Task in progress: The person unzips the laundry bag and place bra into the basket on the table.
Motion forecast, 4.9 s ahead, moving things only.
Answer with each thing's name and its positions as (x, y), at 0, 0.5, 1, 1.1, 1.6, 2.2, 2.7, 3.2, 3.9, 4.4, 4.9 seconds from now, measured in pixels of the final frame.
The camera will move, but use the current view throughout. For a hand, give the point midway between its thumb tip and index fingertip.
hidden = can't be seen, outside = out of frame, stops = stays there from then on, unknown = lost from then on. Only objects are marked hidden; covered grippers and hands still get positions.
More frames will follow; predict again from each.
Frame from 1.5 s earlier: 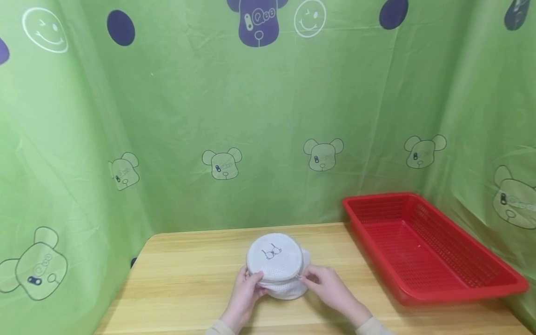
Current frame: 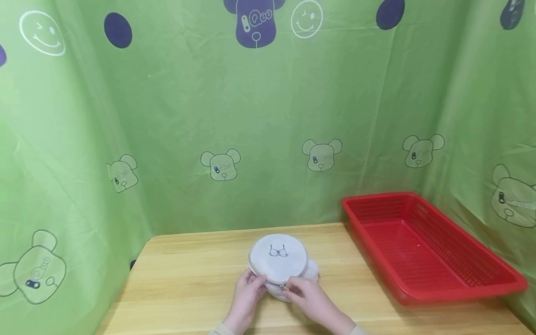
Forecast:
right hand: (297, 292) (300, 288) (304, 284) (304, 284) (309, 280) (313, 278) (310, 282) (303, 287) (298, 292) stops

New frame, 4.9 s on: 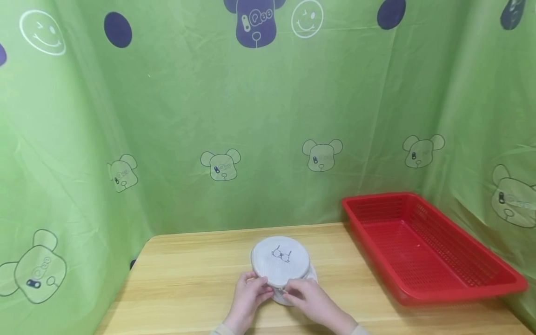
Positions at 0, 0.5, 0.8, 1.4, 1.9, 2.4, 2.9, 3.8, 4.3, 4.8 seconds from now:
right hand: (296, 295) (299, 291) (302, 289) (308, 284) (312, 279) (313, 281) (306, 286) (301, 291) (303, 289) (304, 287)

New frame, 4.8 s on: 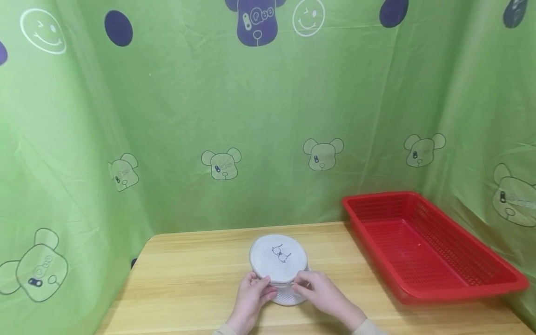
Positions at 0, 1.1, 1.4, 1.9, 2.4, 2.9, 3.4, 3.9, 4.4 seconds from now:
right hand: (305, 286) (316, 277) (317, 276) (315, 279) (309, 284) (305, 287) (305, 287) (307, 286) (309, 285)

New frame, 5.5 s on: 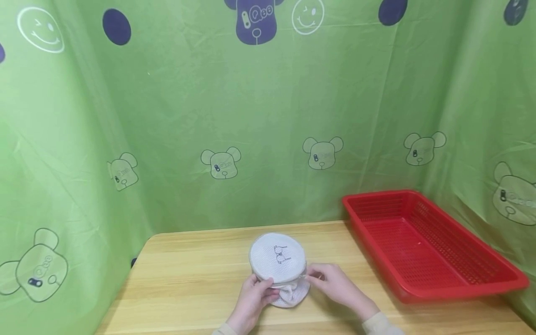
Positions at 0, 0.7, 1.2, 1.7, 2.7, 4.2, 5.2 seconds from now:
right hand: (318, 278) (315, 279) (310, 282) (304, 286) (303, 287) (315, 278) (318, 275)

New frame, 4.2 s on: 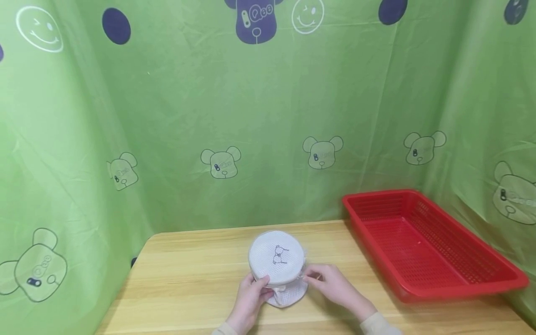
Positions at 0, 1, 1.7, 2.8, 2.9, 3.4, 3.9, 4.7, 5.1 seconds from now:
left hand: (282, 273) (282, 273) (282, 273) (279, 271) (277, 270) (264, 262) (263, 258) (268, 262) (265, 266)
right hand: (315, 278) (318, 275) (319, 274) (317, 274) (317, 273) (324, 264) (318, 263) (319, 262) (322, 257)

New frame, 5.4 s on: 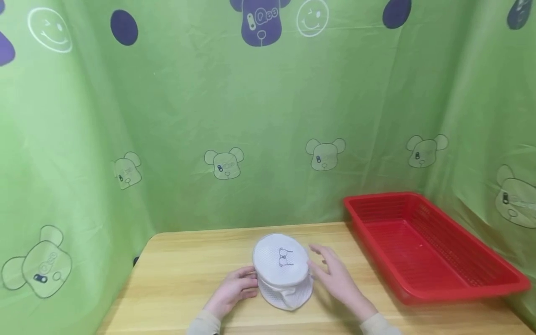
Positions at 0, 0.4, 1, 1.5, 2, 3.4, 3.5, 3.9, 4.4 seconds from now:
left hand: (271, 273) (272, 277) (275, 281) (277, 286) stops
right hand: (320, 251) (297, 265) (298, 284) (301, 289) (303, 284) (308, 279) (309, 276) (310, 271) (301, 270)

